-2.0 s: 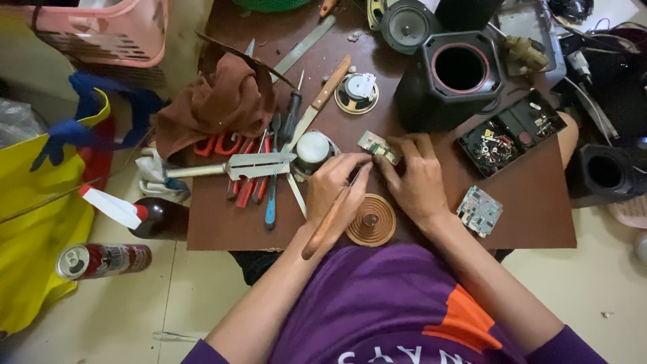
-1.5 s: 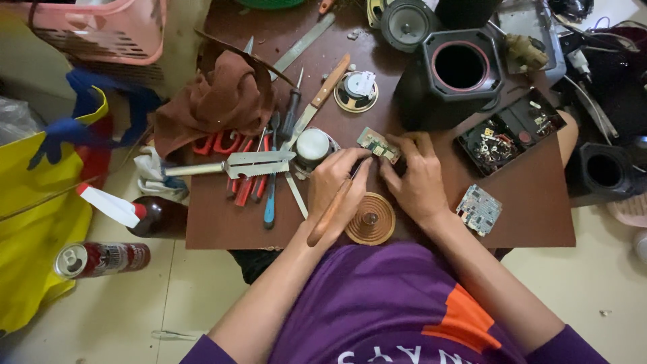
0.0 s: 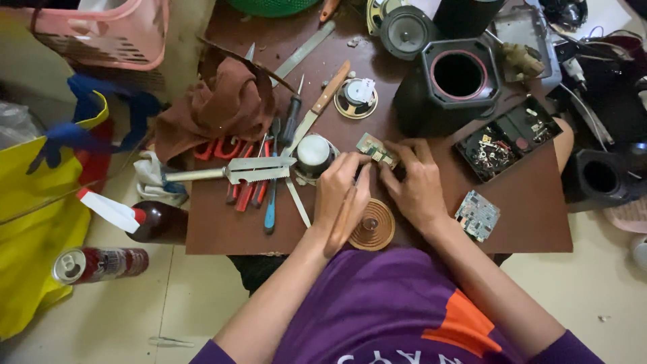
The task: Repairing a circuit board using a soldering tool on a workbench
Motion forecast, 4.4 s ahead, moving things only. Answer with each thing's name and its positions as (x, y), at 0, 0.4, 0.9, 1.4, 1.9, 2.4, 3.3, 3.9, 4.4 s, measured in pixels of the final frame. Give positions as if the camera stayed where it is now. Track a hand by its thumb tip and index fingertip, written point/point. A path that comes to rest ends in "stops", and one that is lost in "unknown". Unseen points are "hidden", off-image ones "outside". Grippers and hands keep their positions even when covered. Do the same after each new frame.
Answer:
wooden-handled knife: (349, 199) (349, 192) (371, 220) (348, 239) (350, 233) (356, 223) (366, 213) (359, 206) (358, 189)
orange ribbed speaker disc: (370, 224) (370, 224) (370, 224) (373, 225) (367, 200) (363, 187) (363, 186) (358, 194) (359, 186)
left hand: (366, 164)/(372, 162) (366, 165)/(371, 163) (371, 183)/(376, 172) (371, 215)/(363, 181) (377, 209)/(365, 177) (370, 188)/(362, 165) (382, 211)/(376, 177) (338, 194)/(363, 190) (380, 201)/(356, 168)

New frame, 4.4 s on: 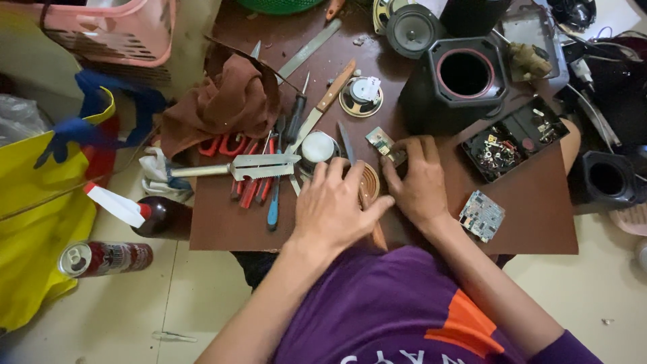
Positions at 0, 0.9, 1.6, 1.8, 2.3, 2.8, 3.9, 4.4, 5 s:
wooden-handled knife: (361, 188) (352, 125) (322, 116) stops
orange ribbed speaker disc: (362, 185) (368, 150) (335, 112) stops
metal serrated peeler: (233, 169) (233, 169) (228, 172) (233, 170) (254, 170) (334, 182) (357, 178) (361, 176) (371, 180)
small rectangular circuit board: (384, 146) (395, 154) (384, 146) (385, 145) (388, 145) (388, 150) (385, 150) (385, 155) (385, 156)
left hand: (383, 200)/(359, 167) (374, 172)/(365, 138) (273, 171)/(270, 159) (263, 178)/(258, 161) (265, 179)/(262, 180) (329, 177)/(326, 181) (371, 167)/(372, 141) (373, 168)/(377, 152) (379, 175)/(387, 151)
right hand: (384, 162)/(397, 151) (385, 166)/(397, 151) (384, 163)/(396, 152) (385, 163)/(396, 152) (390, 164)/(398, 148) (389, 167)/(382, 156) (402, 153)/(410, 137) (380, 167)/(391, 150) (381, 167)/(391, 149)

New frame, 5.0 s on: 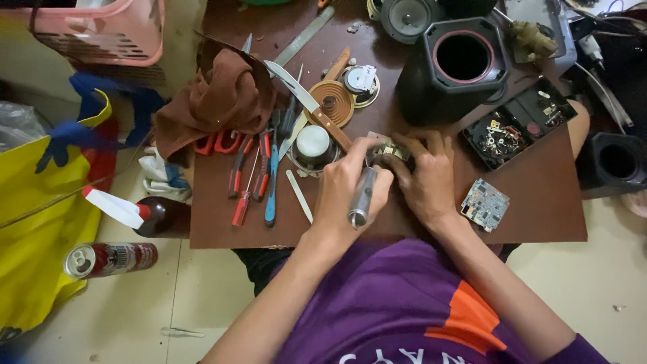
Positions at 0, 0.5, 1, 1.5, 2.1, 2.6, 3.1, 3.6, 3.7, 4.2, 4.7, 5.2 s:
metal serrated peeler: (368, 177) (358, 170) (380, 175) (346, 168) (360, 170) (374, 174) (374, 171) (374, 172) (373, 174) (371, 170) (359, 175) (338, 170)
left hand: (378, 170)/(387, 145) (372, 162)/(376, 140) (385, 170)/(391, 150) (397, 151)/(371, 141) (375, 161)/(381, 147) (383, 168)/(394, 152) (381, 165)/(389, 153) (383, 165)/(390, 155) (382, 167)/(389, 156) (382, 164)/(386, 155) (378, 158)/(381, 145) (375, 161)/(363, 140)

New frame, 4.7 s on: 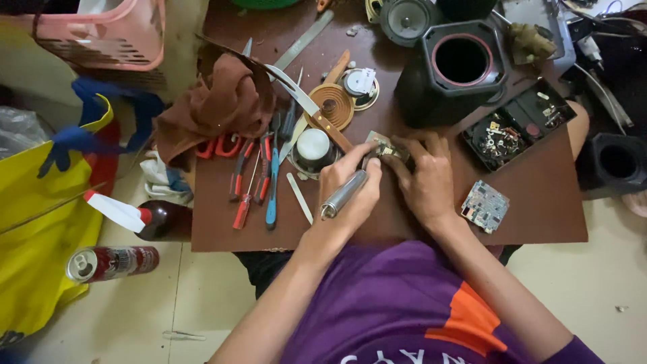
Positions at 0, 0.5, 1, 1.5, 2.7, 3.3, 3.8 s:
metal serrated peeler: (358, 178) (337, 173) (323, 167) (329, 170) (368, 170) (360, 168) (359, 169)
left hand: (376, 161)/(379, 148) (374, 164)/(362, 144) (362, 153)/(358, 150) (365, 155)/(364, 138) (377, 163)/(384, 146) (374, 159)/(380, 147) (371, 159)/(378, 145)
right hand: (383, 160)/(393, 141) (383, 159)/(394, 141) (394, 154)/(394, 135) (400, 155)/(400, 134) (390, 158)/(390, 142) stops

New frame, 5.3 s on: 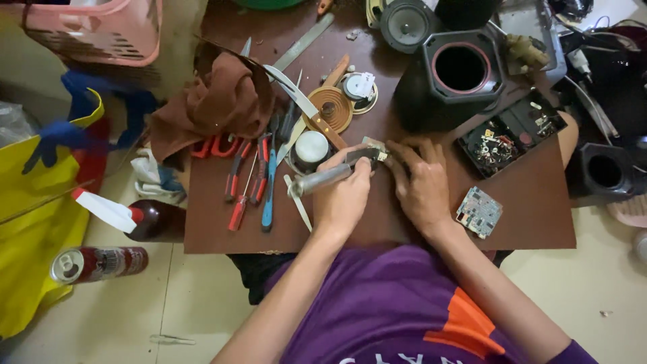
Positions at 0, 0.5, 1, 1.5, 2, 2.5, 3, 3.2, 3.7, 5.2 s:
metal serrated peeler: (343, 170) (347, 173) (344, 171) (344, 173) (340, 179) (344, 178) (345, 180) (350, 177) (354, 174) (360, 175)

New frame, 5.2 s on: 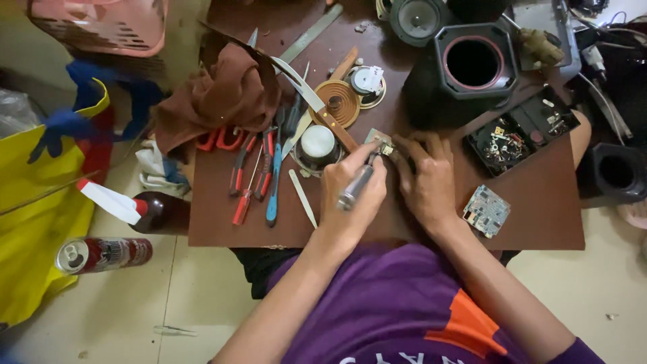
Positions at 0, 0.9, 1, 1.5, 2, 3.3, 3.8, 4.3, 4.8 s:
left hand: (374, 160)/(381, 146) (379, 162)/(386, 147) (380, 161)/(387, 145) (387, 160)/(389, 145) (392, 166)/(398, 155) (384, 159)/(393, 145) (388, 159)/(398, 147) (382, 164)/(390, 151) (382, 163)/(391, 149)

